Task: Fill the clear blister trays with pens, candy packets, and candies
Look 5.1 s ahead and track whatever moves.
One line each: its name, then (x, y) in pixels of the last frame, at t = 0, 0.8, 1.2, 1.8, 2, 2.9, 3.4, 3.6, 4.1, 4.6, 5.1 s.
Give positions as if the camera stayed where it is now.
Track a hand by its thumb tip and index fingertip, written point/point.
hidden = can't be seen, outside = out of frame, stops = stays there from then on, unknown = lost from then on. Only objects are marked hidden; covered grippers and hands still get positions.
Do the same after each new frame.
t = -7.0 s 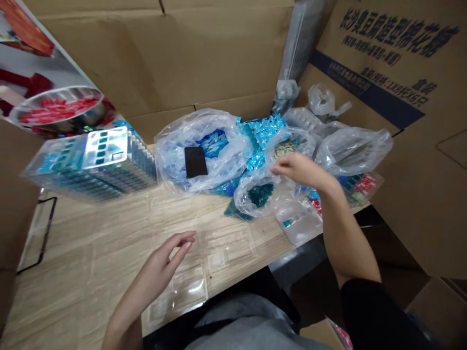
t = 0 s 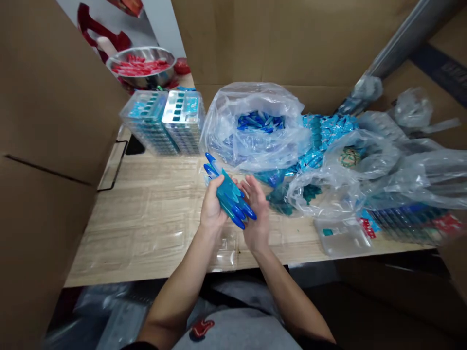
bunch of blue and teal pens: (229, 193) (250, 312) (254, 317) (235, 298) (223, 261) (253, 253) (227, 250) (226, 254) (232, 253) (228, 245) (230, 242)
left hand: (227, 175)/(227, 177) (258, 338)/(253, 305) (236, 322)/(243, 267) (240, 284)/(231, 286) (224, 245)/(222, 247) (204, 233)/(205, 226) (227, 238)/(230, 228) (220, 237)/(222, 233) (210, 196)/(210, 195) (215, 243)/(219, 227) (213, 259)/(220, 235)
right hand: (270, 191)/(251, 177) outside/(228, 317) (241, 347)/(235, 324) (220, 326)/(222, 300) (213, 280)/(213, 253) (238, 264)/(241, 254) (219, 266)/(217, 243) (220, 276)/(214, 253) (227, 264)/(221, 250) (219, 250)/(220, 245) (218, 238)/(220, 236)

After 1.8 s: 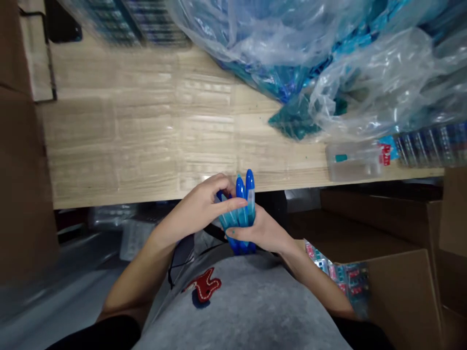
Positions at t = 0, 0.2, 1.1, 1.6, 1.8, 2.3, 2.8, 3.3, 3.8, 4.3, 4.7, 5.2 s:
bunch of blue and teal pens: (239, 212) (223, 178) (259, 174) (228, 168) (227, 173) (234, 174) (229, 161) (232, 158) (248, 148) (245, 148) (220, 157) (220, 173)
blue and teal pen: hidden hidden hidden hidden hidden hidden hidden (209, 160) (207, 72) stops
blue and teal pen: hidden hidden hidden hidden hidden hidden hidden hidden hidden hidden (210, 151) (123, 153)
left hand: (244, 198)/(234, 201) (223, 159)/(221, 164) (200, 157)/(199, 149) (227, 153)/(231, 142) (217, 152)/(220, 148) (201, 112)/(201, 112) (212, 159)/(216, 143) (211, 177)/(217, 149) (193, 81)/(199, 75) (189, 79)/(195, 65) (207, 160)/(208, 144) (115, 151)/(96, 142)
right hand: (223, 233)/(224, 214) (213, 196)/(211, 173) (242, 183)/(244, 177) (219, 184)/(215, 165) (221, 194)/(213, 176) (228, 181)/(220, 172) (217, 164)/(218, 164) (215, 150)/(218, 154) (235, 140)/(234, 149) (233, 141)/(232, 147) (204, 151)/(207, 156) (206, 165)/(210, 168)

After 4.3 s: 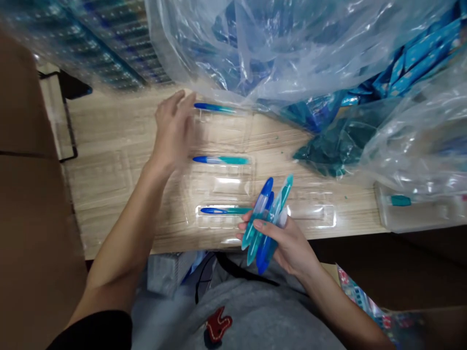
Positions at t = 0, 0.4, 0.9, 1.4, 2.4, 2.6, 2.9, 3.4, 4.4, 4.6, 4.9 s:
bunch of blue and teal pens: (266, 224) (236, 247) (237, 258) (231, 258) (232, 263) (241, 252) (240, 250) (226, 253) (241, 249) (239, 247) (236, 253)
blue and teal pen: hidden (222, 234) (128, 234) (147, 199) (152, 194) stops
blue and teal pen: hidden hidden hidden hidden (184, 250) (127, 170) (144, 142) (146, 149) stops
blue and teal pen: hidden hidden hidden hidden hidden hidden hidden (215, 252) (150, 98) (152, 96) (147, 102)
blue and teal pen: hidden hidden hidden hidden hidden hidden hidden hidden (222, 292) (220, 291) (221, 313)
left hand: (194, 122)/(199, 106) (219, 249)/(220, 225) (121, 237)/(103, 224) (139, 205)/(139, 202) (168, 239)/(173, 227) (113, 173)/(113, 167) (135, 143)/(135, 144) (183, 226)/(194, 221) (134, 104)/(134, 94) (140, 103)/(140, 92) (150, 112)/(143, 98)
right hand: (251, 221)/(249, 214) (214, 252)/(219, 235) (218, 251)/(225, 239) (212, 250)/(222, 237) (210, 267)/(213, 251) (217, 255)/(223, 242) (215, 254)/(221, 240) (207, 251)/(208, 233) (232, 235)/(226, 229) (229, 234)/(225, 230) (230, 238)/(227, 237)

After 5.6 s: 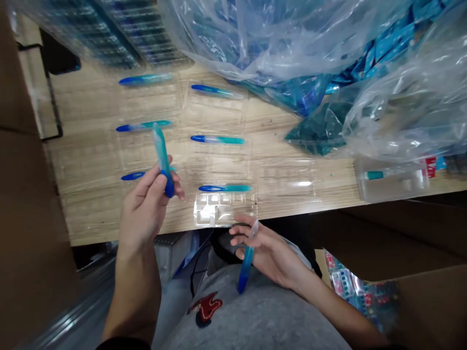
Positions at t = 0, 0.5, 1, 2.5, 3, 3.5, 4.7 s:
blue and teal pen: (163, 160) (293, 165) stops
blue and teal pen: (248, 257) (250, 259) (274, 210) (84, 195) stops
left hand: (171, 179)/(175, 168) (286, 167)/(286, 167) (258, 212)/(268, 201) outside (277, 5)/outside outside (127, 114)/(202, 104)
right hand: (239, 241)/(234, 220) (257, 252)/(247, 266) (292, 211)/(291, 200) (289, 198)/(268, 197) (335, 181)/(298, 185) (344, 191)/(305, 191) (183, 163)/(199, 197)

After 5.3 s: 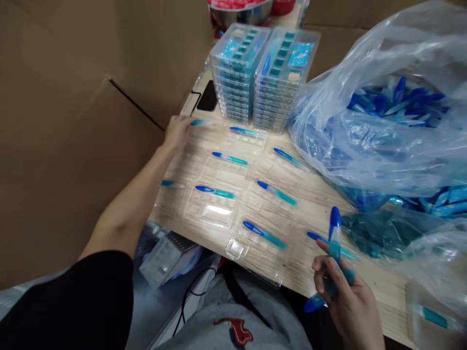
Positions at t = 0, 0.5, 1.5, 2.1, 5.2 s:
blue and teal pen: (197, 122) (208, 121) (208, 121) (208, 121) hidden
blue and teal pen: (334, 248) (309, 234) (183, 151) (191, 158) hidden
blue and teal pen: (330, 291) (308, 277) (278, 295) hidden hidden
left hand: (201, 125)/(202, 124) (213, 115)/(211, 110) (178, 143)/(175, 144) (228, 173)/(231, 168) unknown
right hand: (324, 254)/(313, 241) (303, 246)/(292, 236) (267, 258)/(256, 251) outside/(443, 95) unknown

